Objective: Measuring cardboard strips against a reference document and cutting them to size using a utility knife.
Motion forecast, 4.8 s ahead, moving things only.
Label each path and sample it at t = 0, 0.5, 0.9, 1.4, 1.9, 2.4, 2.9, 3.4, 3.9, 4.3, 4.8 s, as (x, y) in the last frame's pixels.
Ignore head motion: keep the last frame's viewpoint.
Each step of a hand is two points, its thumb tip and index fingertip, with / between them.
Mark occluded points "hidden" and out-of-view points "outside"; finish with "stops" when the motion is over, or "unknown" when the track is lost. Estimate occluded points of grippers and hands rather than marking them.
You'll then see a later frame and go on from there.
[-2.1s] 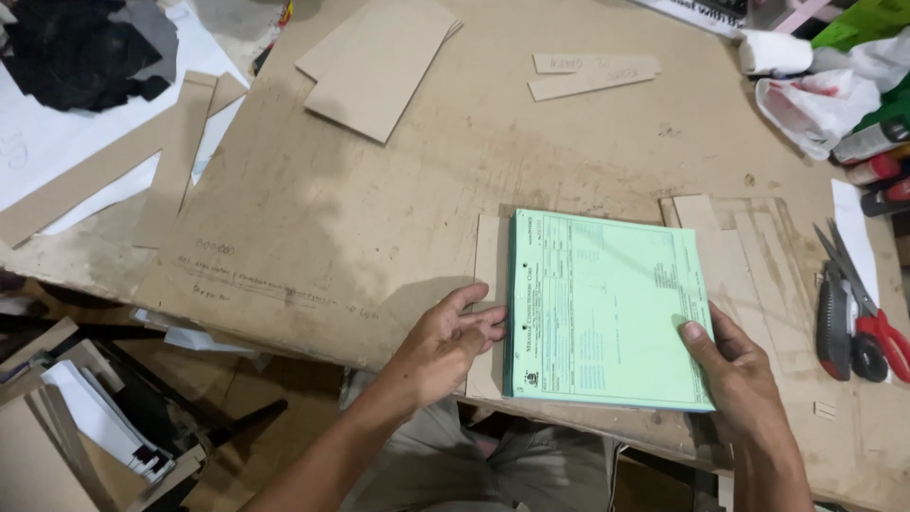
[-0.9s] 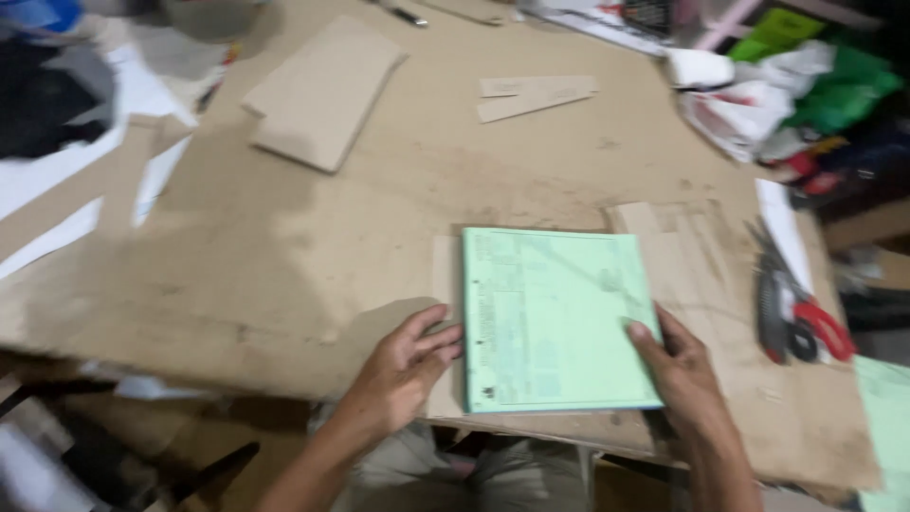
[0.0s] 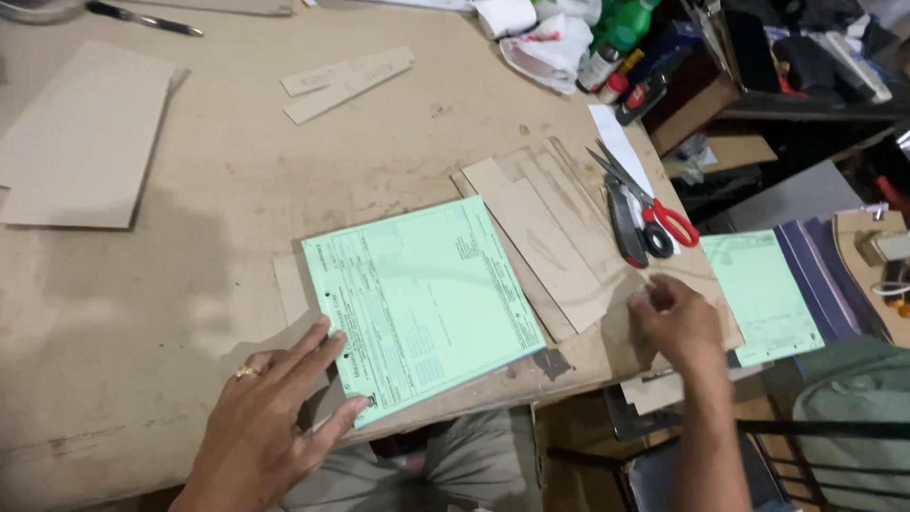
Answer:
cardboard strip with black line marks: (604, 228) (679, 236) (536, 309) (193, 377) (112, 390) (111, 396) (150, 381) (165, 359) (225, 329) (252, 317) (306, 320)
red and black handled scissors: (647, 205) (647, 205) (647, 205) (645, 195) (646, 196) (521, 103) (535, 94) stops
gray marker with black tip: hidden hidden (630, 222) (630, 222) (630, 222) (630, 222) (630, 222) (652, 208) (611, 305) (636, 320) (607, 320)
left hand: (359, 410)/(343, 335) (362, 407)/(342, 338) (467, 411)/(452, 348) (246, 383)/(257, 392) (173, 379)/(193, 391) (178, 375)/(181, 375) (177, 376)/(184, 357) (217, 366)/(196, 328) (258, 339)/(254, 372) (293, 334)/(284, 338) (337, 343)/(329, 306)
right hand: (636, 300)/(651, 283) (716, 280)/(721, 252) (605, 380)/(616, 367) (652, 210)/(659, 209) (644, 210)/(655, 184) (526, 113)/(520, 93) (636, 181)/(633, 194) (652, 232)/(652, 204) (598, 316)/(593, 311) (619, 323)/(612, 320) (617, 323)/(603, 314)

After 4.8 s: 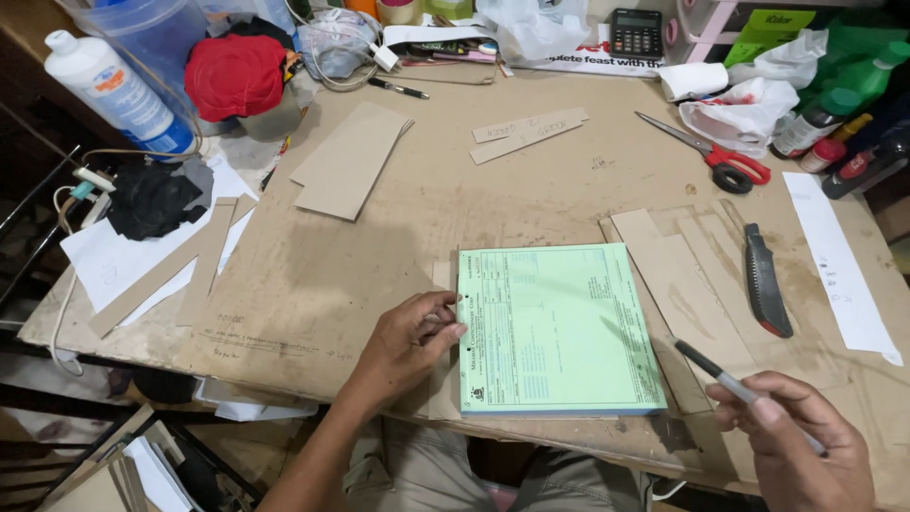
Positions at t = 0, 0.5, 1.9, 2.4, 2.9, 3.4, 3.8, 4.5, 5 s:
gray marker with black tip: (746, 395) (707, 382) (644, 362) (646, 362) (595, 290) (479, 236) (481, 232) (610, 291) (607, 291)
left hand: (461, 330)/(463, 301) (458, 339)/(462, 311) (463, 339)/(467, 304) (461, 338)/(466, 309) (461, 341)/(459, 311) (463, 339)/(459, 319) (461, 343)/(457, 315) (456, 333)/(458, 306) (454, 334)/(456, 304)
right hand: (758, 401)/(743, 388) (710, 396)/(702, 360) (642, 370)/(632, 346) (643, 370)/(633, 346) (562, 301)/(571, 280) (457, 270)/(475, 255) (454, 269)/(477, 255) (585, 309)/(608, 284) (583, 308)/(605, 285)

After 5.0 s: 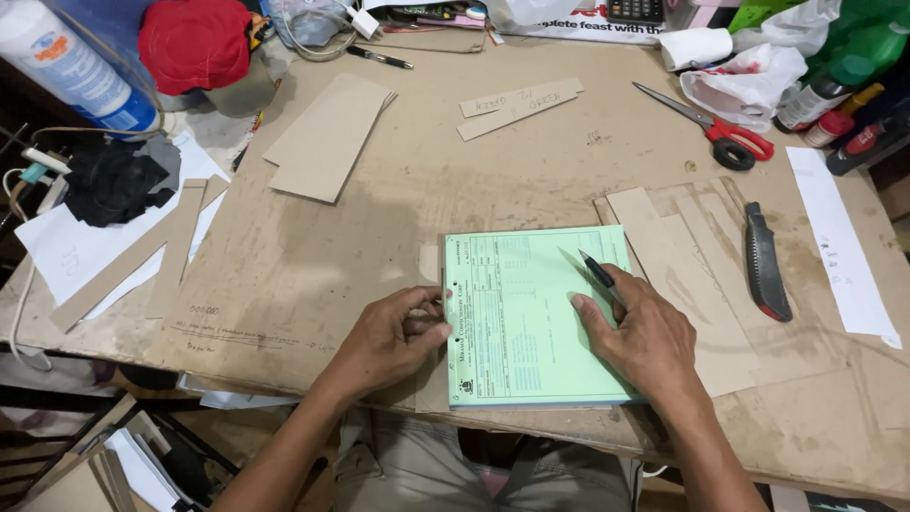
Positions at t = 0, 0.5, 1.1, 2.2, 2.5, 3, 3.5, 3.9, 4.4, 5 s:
cardboard strip with black line marks: (442, 284) (443, 282) (443, 284) (443, 283) (438, 279) (445, 284) (444, 284) (444, 285) (438, 278) (511, 310)
gray marker with black tip: (606, 280) (575, 279) (479, 301) (480, 310) (481, 297) (480, 302) (484, 321) (483, 303) (524, 305) (765, 338)
left hand: (444, 328)/(446, 296) (452, 331)/(450, 295) (453, 332)/(447, 296) (453, 332)/(450, 297) (452, 331)/(453, 298) (454, 335)/(454, 296) (458, 336)/(453, 298) (458, 335)/(453, 297) (454, 334)/(454, 295) (467, 360)/(496, 365)
right hand: (581, 299)/(603, 272) (583, 290)/(567, 273) (496, 309)/(481, 303) (503, 321)/(478, 314) (504, 316)/(481, 308) (501, 313)/(481, 308) (511, 330)/(484, 324) (505, 316)/(483, 308) (550, 332)/(532, 326) (726, 357)/(754, 315)

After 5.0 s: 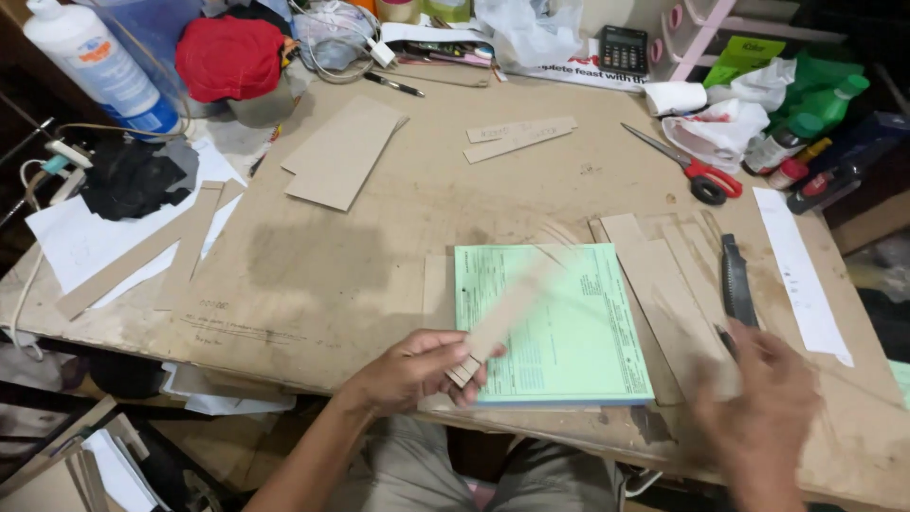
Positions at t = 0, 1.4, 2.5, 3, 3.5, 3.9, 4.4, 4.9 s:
cardboard strip with black line marks: (509, 310) (604, 388) (610, 400) (588, 384) (565, 371) (559, 366) (461, 348) (400, 274)
gray marker with black tip: (731, 344) (756, 372) stops
left hand: (468, 354)/(494, 361) (474, 318)/(454, 292) (479, 341)/(455, 291) (532, 374)/(539, 342) (481, 350)/(492, 333) (480, 347)/(489, 322) (518, 395)/(527, 349) (425, 323)/(431, 292)
right hand: (698, 363)/(721, 324) (615, 413)/(629, 366) (602, 409)/(589, 360) (593, 409)/(600, 357) (691, 386)/(642, 373) (654, 388)/(630, 367) (550, 378)/(531, 357) (633, 345)/(642, 324)

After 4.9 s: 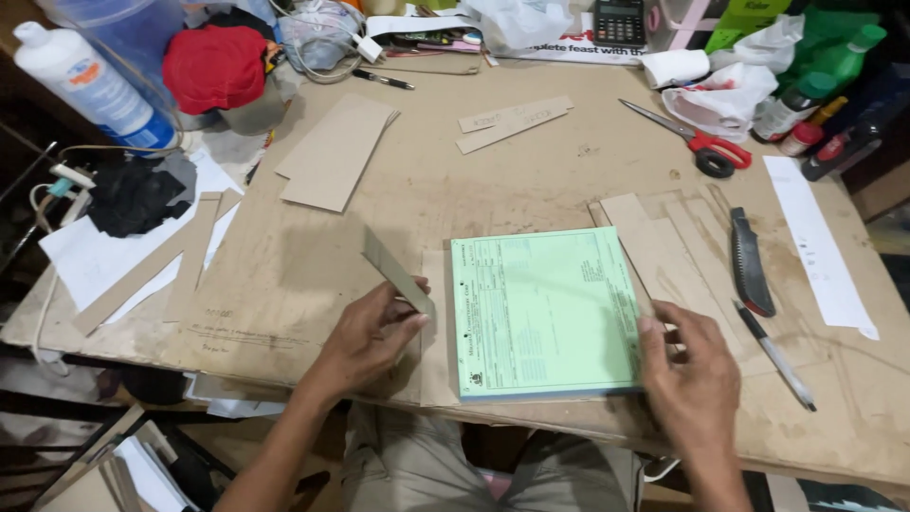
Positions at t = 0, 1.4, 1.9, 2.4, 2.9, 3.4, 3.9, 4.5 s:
cardboard strip with black line marks: (397, 272) (426, 270) (416, 270) (427, 270) (468, 280) (472, 366) (425, 378) (390, 276)
stack of green printed forms: (543, 311) (525, 306) stops
left hand: (424, 319)/(429, 287) (434, 315)/(432, 314) (431, 319)/(425, 319) (435, 318)/(436, 306) (439, 343)/(452, 342) (436, 406)/(443, 387) (490, 391)/(497, 345) (420, 317)/(421, 312)
right hand: (638, 330)/(648, 307) (590, 330)/(615, 306) (591, 330)/(615, 305) (592, 331)/(615, 306) (618, 335)/(628, 298) (562, 346)/(549, 341) (506, 364)/(483, 349) (613, 315)/(626, 294)

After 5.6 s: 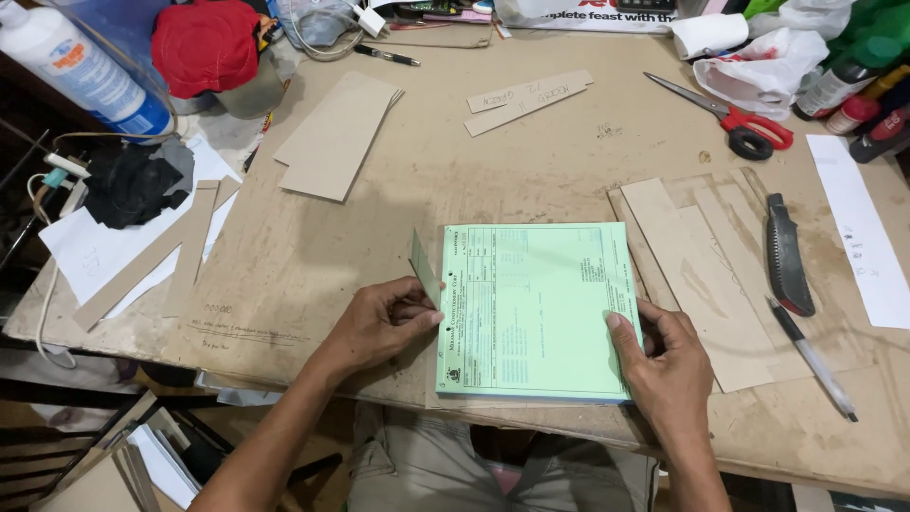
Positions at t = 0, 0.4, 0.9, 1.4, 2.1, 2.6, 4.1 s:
gray marker with black tip: (812, 358) (812, 358) (812, 358) (812, 358) (812, 358) (812, 358) (473, 295)
right hand: (612, 318)/(633, 303) (613, 318)/(633, 303) (612, 319)/(635, 302) (614, 319)/(635, 301) (614, 321)/(634, 304) (616, 322)/(635, 301) (498, 307)/(484, 307)

